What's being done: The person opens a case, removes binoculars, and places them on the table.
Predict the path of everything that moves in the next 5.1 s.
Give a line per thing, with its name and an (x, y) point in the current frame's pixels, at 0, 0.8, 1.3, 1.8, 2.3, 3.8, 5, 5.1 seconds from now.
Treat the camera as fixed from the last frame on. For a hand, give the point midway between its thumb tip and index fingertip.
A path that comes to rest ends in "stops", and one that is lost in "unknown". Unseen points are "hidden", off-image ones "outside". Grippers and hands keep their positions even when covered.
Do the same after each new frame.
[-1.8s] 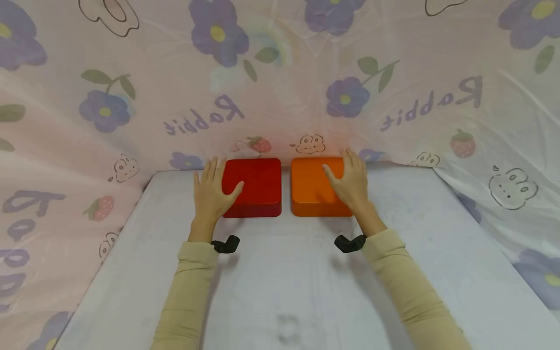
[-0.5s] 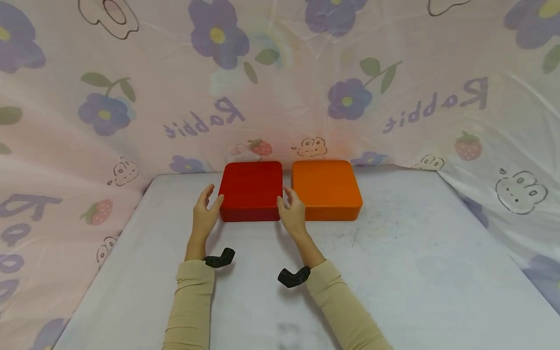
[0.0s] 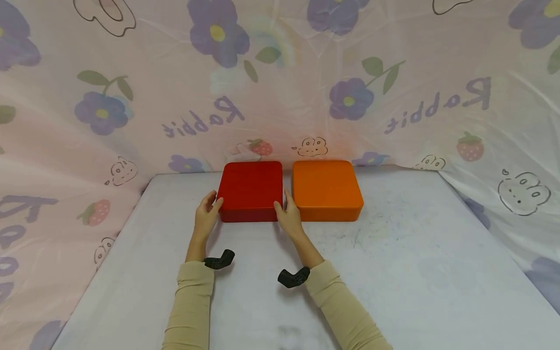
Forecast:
red square lid: (251, 185) (247, 186) (247, 186) (247, 185) (246, 183) (248, 182) (245, 194) (245, 196)

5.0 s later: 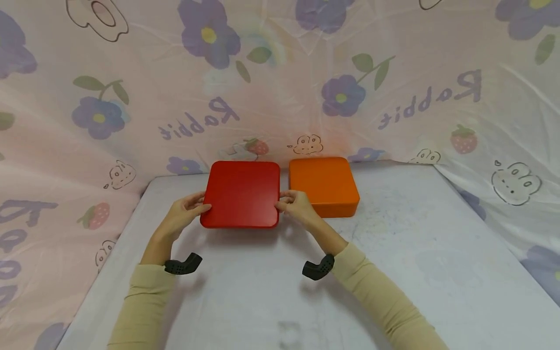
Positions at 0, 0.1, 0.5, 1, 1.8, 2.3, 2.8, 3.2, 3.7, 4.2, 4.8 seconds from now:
red square lid: (242, 193) (241, 195) (235, 203) (230, 210) (217, 225) (206, 234) (197, 243) (190, 254) (182, 262) (175, 264) (171, 268)
left hand: (210, 199) (208, 200) (200, 204) (194, 211) (177, 225) (167, 235) (159, 245) (151, 257) (143, 263) (136, 266) (133, 270)
right hand: (278, 201) (278, 203) (273, 209) (270, 215) (256, 231) (247, 238) (238, 248) (231, 258) (221, 266) (214, 266) (208, 270)

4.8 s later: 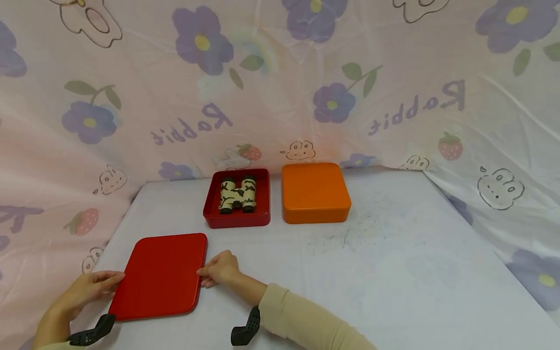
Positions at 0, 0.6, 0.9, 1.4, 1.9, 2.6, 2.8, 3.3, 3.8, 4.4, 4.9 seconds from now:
left hand: (122, 277) (122, 278) (122, 278) (123, 280) (121, 275) (127, 260) (134, 255) (150, 243) (164, 230) (176, 222) (192, 215)
right hand: (199, 275) (197, 277) (197, 277) (197, 277) (198, 275) (202, 270) (203, 267) (207, 260) (212, 247) (223, 229) (233, 212)

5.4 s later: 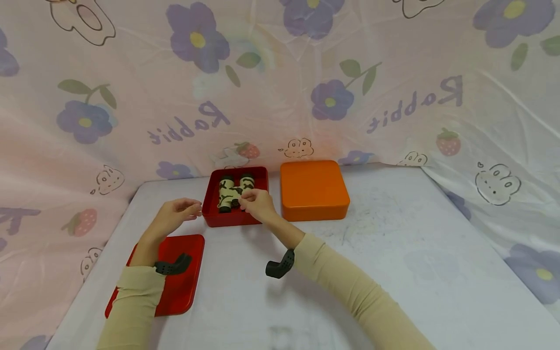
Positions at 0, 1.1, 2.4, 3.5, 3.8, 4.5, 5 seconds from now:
left hand: (200, 206) (213, 190) (218, 186) (222, 189) (222, 188) (223, 187) (218, 182)
right hand: (241, 200) (252, 189) (253, 181) (250, 186) (247, 187) (250, 184) (248, 182)

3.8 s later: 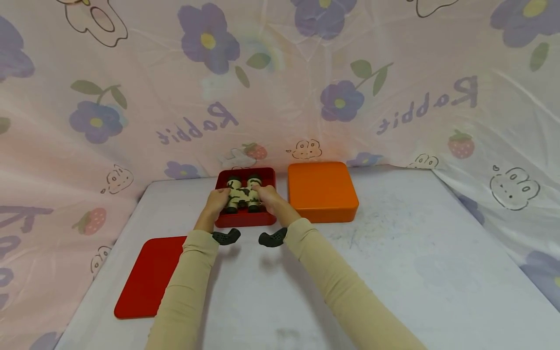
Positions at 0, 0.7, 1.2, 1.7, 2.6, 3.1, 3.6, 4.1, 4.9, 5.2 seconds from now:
left hand: (229, 189) (230, 188) (225, 183) (227, 183) (226, 183) (222, 186) (222, 186) (221, 190) (222, 193) (221, 199)
right hand: (255, 188) (258, 185) (255, 183) (254, 185) (261, 184) (260, 186) (259, 187) (260, 189) (263, 194) (263, 197)

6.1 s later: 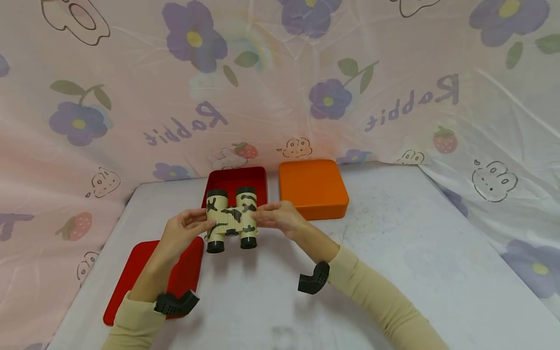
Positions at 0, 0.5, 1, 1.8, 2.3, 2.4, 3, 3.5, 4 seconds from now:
camouflage binoculars: (232, 220) (233, 233) (235, 245) (235, 260) (235, 264) stops
left hand: (211, 215) (213, 228) (216, 241) (216, 257) (217, 261) (217, 262) (216, 264) (213, 257) (219, 239)
right hand: (255, 214) (255, 227) (257, 242) (256, 257) (255, 261) (255, 261) (255, 262) (257, 259) (267, 252)

